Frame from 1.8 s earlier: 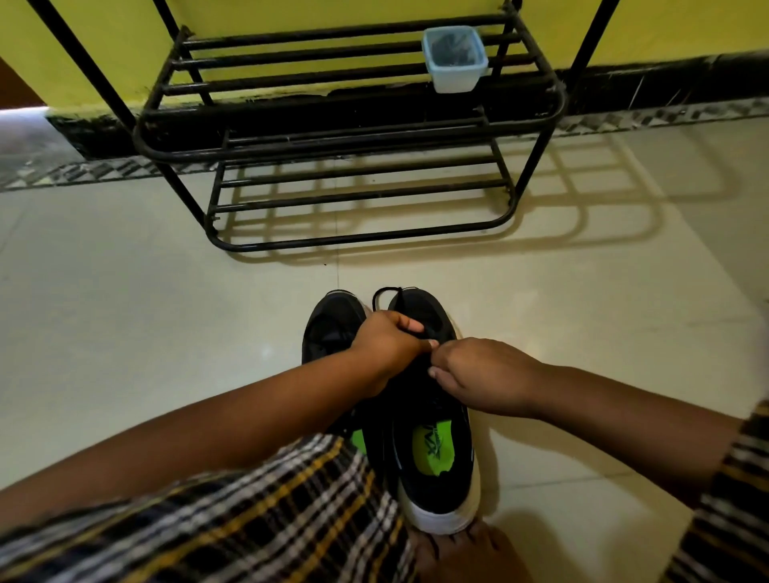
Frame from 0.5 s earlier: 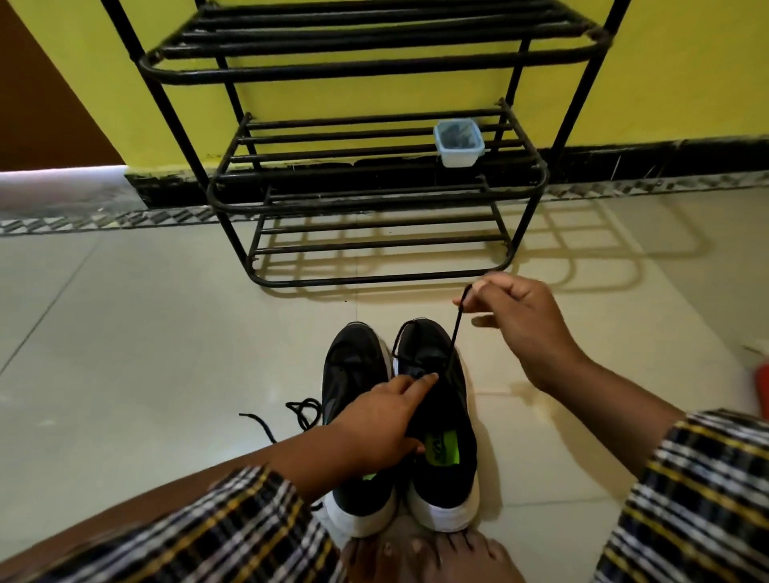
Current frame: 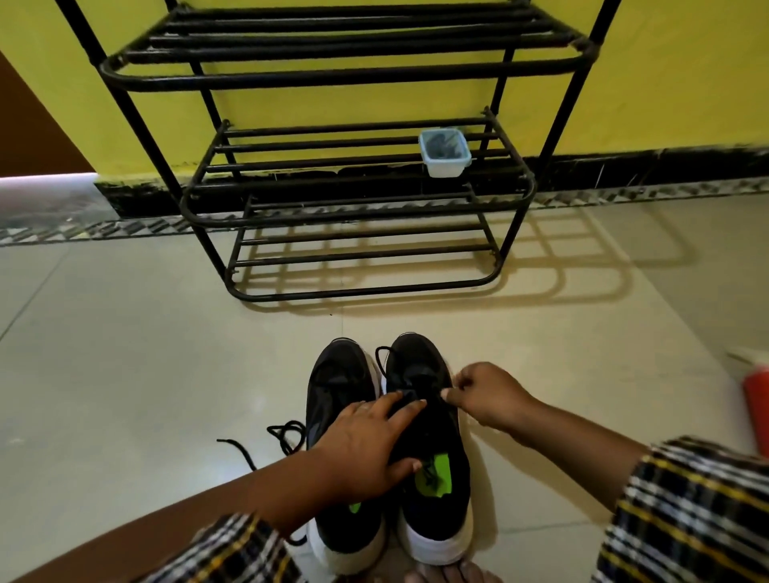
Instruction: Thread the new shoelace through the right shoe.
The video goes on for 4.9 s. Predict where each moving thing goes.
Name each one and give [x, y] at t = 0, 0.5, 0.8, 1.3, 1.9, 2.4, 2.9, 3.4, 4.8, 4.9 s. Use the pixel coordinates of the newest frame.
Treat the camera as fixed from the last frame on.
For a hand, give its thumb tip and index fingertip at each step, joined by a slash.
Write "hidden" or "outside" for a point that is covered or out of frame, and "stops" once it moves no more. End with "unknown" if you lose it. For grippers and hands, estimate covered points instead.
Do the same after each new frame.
black shoelace: [435, 393] [447, 352] [457, 323] [449, 320] [470, 377] [455, 400] [440, 394] [460, 399] [409, 404] [406, 404]
left hand: [421, 457]/[429, 389] [422, 444]/[428, 389] [423, 445]/[428, 393] [421, 422]/[407, 397] [435, 413]/[421, 405] [404, 408]/[409, 400] [393, 415]/[410, 400] [390, 421]/[404, 418] [394, 419]/[407, 411] [394, 419]/[404, 411]
right hand: [441, 391]/[454, 403] [461, 319]/[458, 326] [482, 267]/[471, 268] [473, 283]/[458, 281] [501, 325]/[485, 310] [434, 382]/[433, 387] [437, 390]/[442, 398] [447, 378]/[445, 383] [414, 402]/[410, 413] [413, 401]/[409, 412]

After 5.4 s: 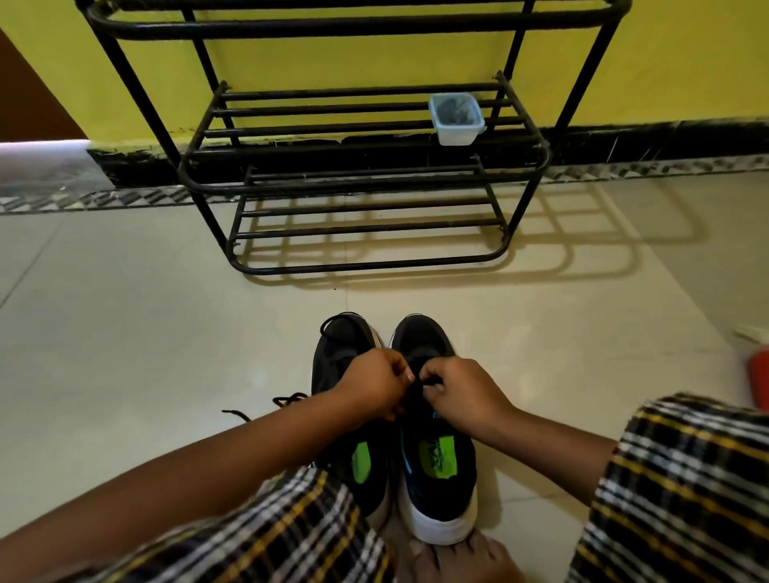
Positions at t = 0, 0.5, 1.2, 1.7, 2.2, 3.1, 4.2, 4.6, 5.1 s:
black sneaker with white sole and green insole: [433, 426] [434, 425] [435, 421] [439, 419] [441, 420] [438, 420] [432, 427] [431, 423] [431, 410]
black shoelace: [416, 380] [390, 354] [392, 361] [390, 368] [386, 368] [391, 368] [421, 381] [425, 384] [424, 375]
left hand: [411, 369]/[410, 380] [370, 307]/[386, 314] [388, 326]/[403, 338] [363, 297]/[368, 313] [344, 370]/[318, 344] [378, 333]/[391, 332] [417, 371]/[416, 371] [419, 374]/[420, 382] [417, 368]/[420, 374]
right hand: [422, 382]/[416, 376] [421, 390]/[425, 360] [433, 392]/[440, 349] [450, 395]/[441, 342] [448, 403]/[466, 368] [434, 402]/[456, 374] [447, 414]/[453, 404] [454, 406]/[452, 398] [443, 390]/[442, 381]

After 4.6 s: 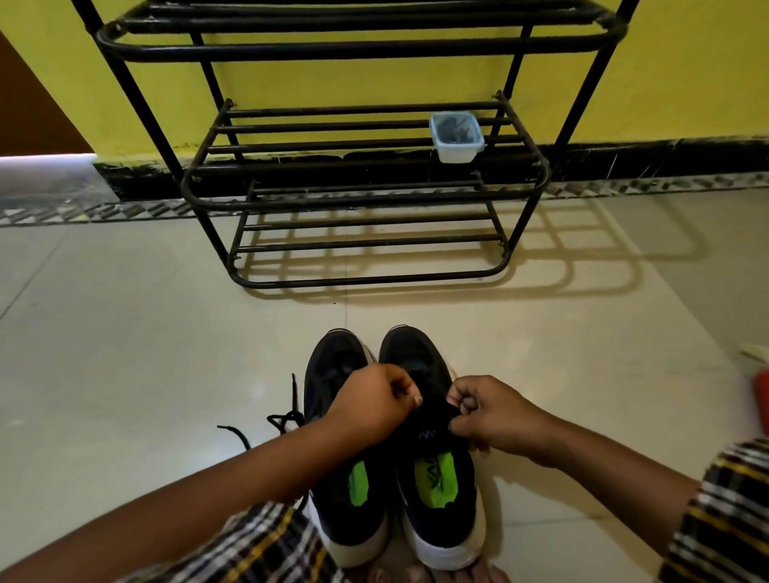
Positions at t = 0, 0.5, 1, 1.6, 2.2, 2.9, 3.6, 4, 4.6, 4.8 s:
black shoelace: [424, 403] [423, 393] [424, 404] [420, 405] [424, 399] [430, 403] [464, 394] [449, 401] [452, 339] [447, 348]
left hand: [418, 393]/[419, 401] [417, 387]/[419, 393] [412, 394]/[421, 403] [411, 396]/[418, 401] [422, 384]/[407, 374] [429, 414]/[427, 387] [424, 429]/[403, 363] [425, 435]/[408, 370] [422, 430]/[401, 367] [425, 438]/[399, 382]
right hand: [454, 426]/[452, 418] [443, 410]/[441, 400] [445, 422]/[443, 414] [435, 428]/[438, 420] [435, 431]/[437, 421] [431, 396]/[434, 401] [467, 328]/[466, 339] [454, 379]/[453, 385] [464, 311]/[468, 319] [454, 327]/[457, 334]

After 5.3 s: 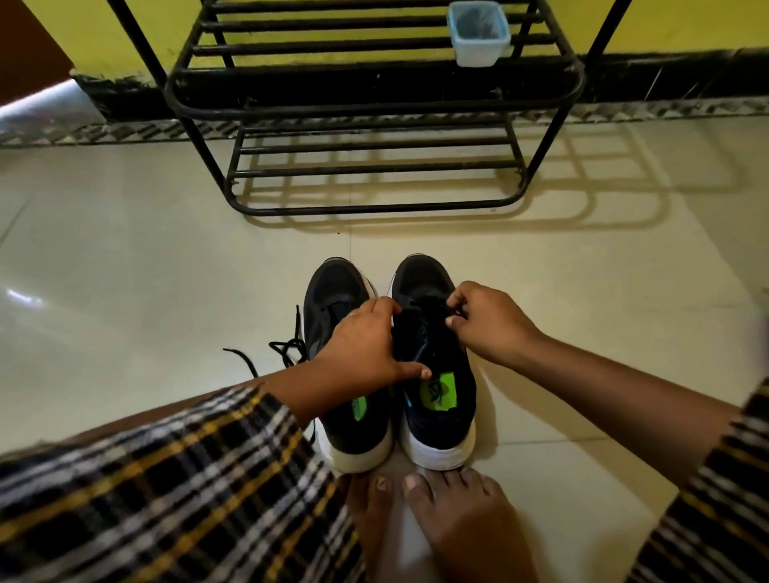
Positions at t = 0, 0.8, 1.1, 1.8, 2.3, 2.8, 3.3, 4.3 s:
black shoelace: [445, 313] [447, 292] [457, 278] [475, 320] [468, 318] [470, 324] [430, 333] [428, 337]
left hand: [431, 368]/[402, 305] [431, 366]/[406, 320] [432, 362]/[405, 321] [423, 334]/[416, 340] [413, 339]/[424, 334] [413, 341]/[418, 337] [414, 340]/[418, 336] [425, 337]/[420, 339]
right hand: [446, 316]/[447, 307] [449, 256]/[444, 264] [487, 230]/[471, 234] [463, 297]/[456, 293] [460, 299]/[460, 303] [462, 309]/[461, 314] [435, 327]/[431, 332] [430, 328]/[431, 332]

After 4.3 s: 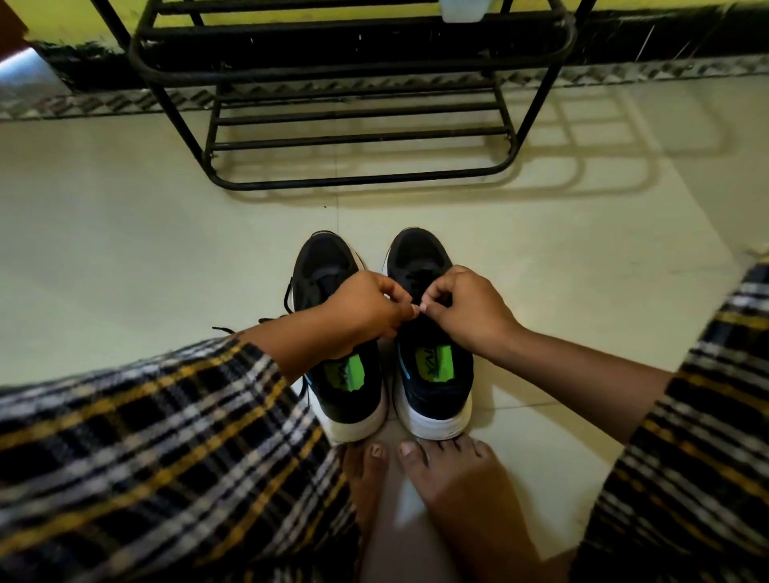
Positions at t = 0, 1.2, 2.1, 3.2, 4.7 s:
black shoelace: [418, 308] [387, 295] [387, 284] [370, 316] [372, 319]
left hand: [416, 307]/[410, 309] [388, 225]/[395, 242] [381, 231]/[395, 254] [340, 259]/[350, 275] [332, 293]/[333, 289]
right hand: [421, 298]/[421, 303] [431, 300]/[434, 300] [435, 275]/[438, 267] [441, 308]/[450, 286] [438, 309]/[452, 293]

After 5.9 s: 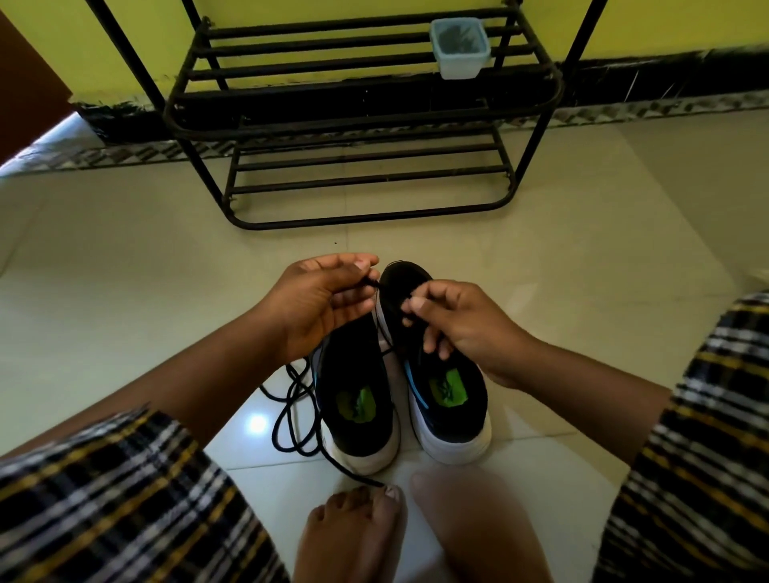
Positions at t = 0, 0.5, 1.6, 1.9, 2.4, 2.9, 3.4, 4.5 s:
black shoelace: [383, 290] [388, 297] [412, 310] [402, 319] [417, 336] [430, 343] [431, 343] [426, 330]
left hand: [366, 264]/[380, 257] [341, 287]/[352, 286] [401, 309]/[411, 313] [390, 314]/[395, 323] [411, 333]/[414, 337] [423, 338]/[424, 350] [422, 344]/[431, 344] [408, 327]/[408, 322]
right hand: [408, 299]/[404, 313] [446, 286]/[451, 305] [420, 304]/[431, 314] [435, 338]/[465, 352] [435, 347]/[471, 364] [428, 347]/[455, 363] [432, 345]/[456, 370] [448, 333]/[445, 338]

